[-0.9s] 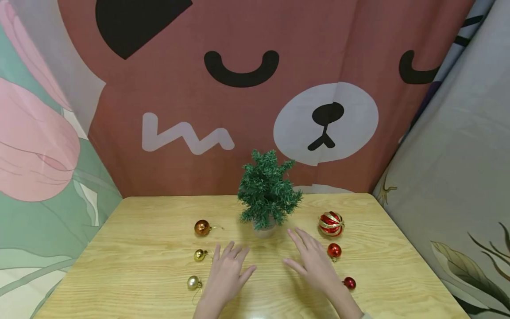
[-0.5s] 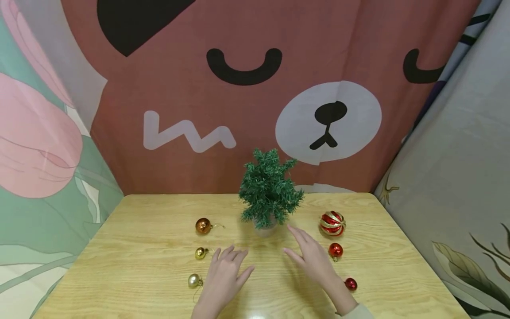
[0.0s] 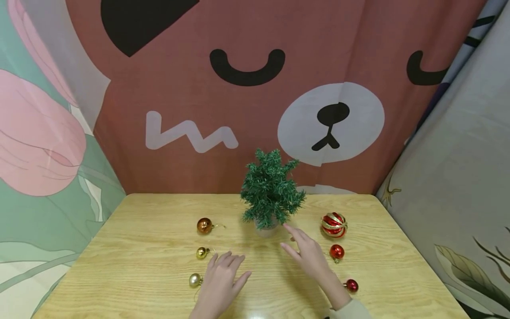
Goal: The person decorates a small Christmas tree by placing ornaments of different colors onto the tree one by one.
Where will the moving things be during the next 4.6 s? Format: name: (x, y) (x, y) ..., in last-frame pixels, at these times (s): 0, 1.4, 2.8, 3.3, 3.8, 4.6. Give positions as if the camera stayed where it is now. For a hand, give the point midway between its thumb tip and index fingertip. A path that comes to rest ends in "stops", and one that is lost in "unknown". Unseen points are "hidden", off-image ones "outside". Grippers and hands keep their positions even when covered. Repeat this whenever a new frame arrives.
left hand: (250, 266) (229, 271) (188, 272) (189, 275) (195, 277) (197, 276)
right hand: (285, 235) (271, 224) stops

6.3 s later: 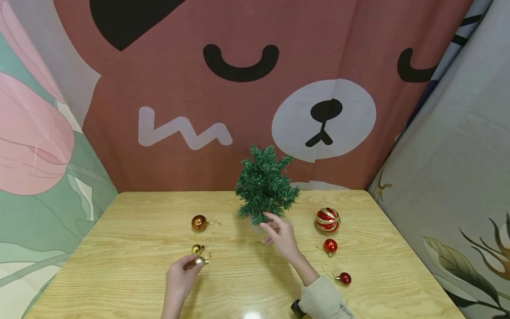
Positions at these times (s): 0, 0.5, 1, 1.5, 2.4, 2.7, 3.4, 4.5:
pale gold matte ball ornament: (200, 262) (208, 252) (216, 244) (223, 239) (232, 230) (236, 228) (242, 225) (245, 220)
left hand: (201, 260) (211, 250) (219, 243) (225, 238) (235, 229) (238, 227) (244, 224) (249, 219)

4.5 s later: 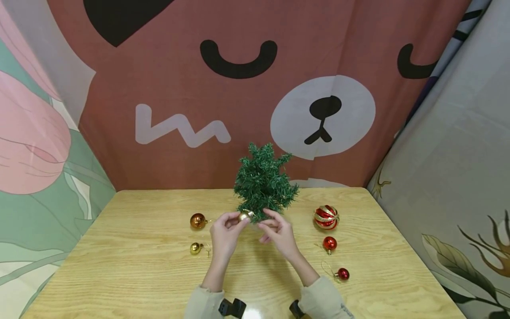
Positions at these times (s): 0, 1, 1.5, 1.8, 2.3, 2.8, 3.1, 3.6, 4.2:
pale gold matte ball ornament: (244, 218) (243, 220) (243, 221) (243, 223) (242, 229) (249, 237) (252, 237) (253, 235) (256, 232)
left hand: (247, 217) (246, 219) (247, 220) (247, 221) (247, 227) (254, 237) (258, 238) (259, 236) (260, 234)

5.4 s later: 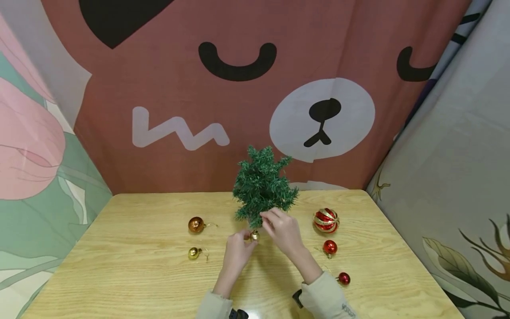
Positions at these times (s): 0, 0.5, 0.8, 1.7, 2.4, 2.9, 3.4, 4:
left hand: (256, 240) (253, 243) (250, 245) (236, 249) (216, 247) (206, 245) (201, 243) (190, 247)
right hand: (263, 217) (263, 213) (260, 212) (249, 210) (243, 214) stops

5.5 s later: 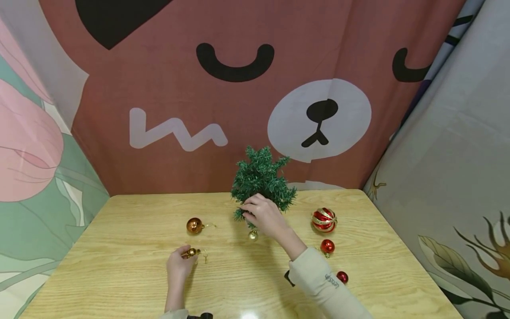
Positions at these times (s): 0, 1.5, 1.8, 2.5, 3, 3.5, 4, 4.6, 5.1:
shiny yellow-gold ball ornament: (192, 253) (194, 247) (198, 242) (209, 232) (220, 225) (225, 220) (227, 215) stops
left hand: (194, 253) (194, 248) (199, 243) (209, 231) (221, 225) (225, 218) (228, 214) stops

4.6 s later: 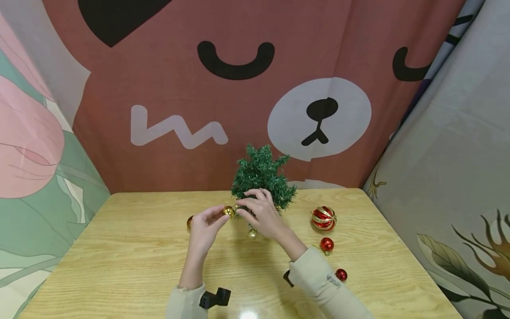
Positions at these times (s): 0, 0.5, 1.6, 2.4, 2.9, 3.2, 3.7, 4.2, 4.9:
shiny yellow-gold ball ornament: (229, 212) (228, 212) (223, 214) (228, 222) (228, 222) (227, 222) (229, 220) (229, 222) (234, 225)
left hand: (228, 211) (227, 211) (223, 214) (232, 224) (232, 222) (231, 222) (232, 220) (232, 221) (234, 228)

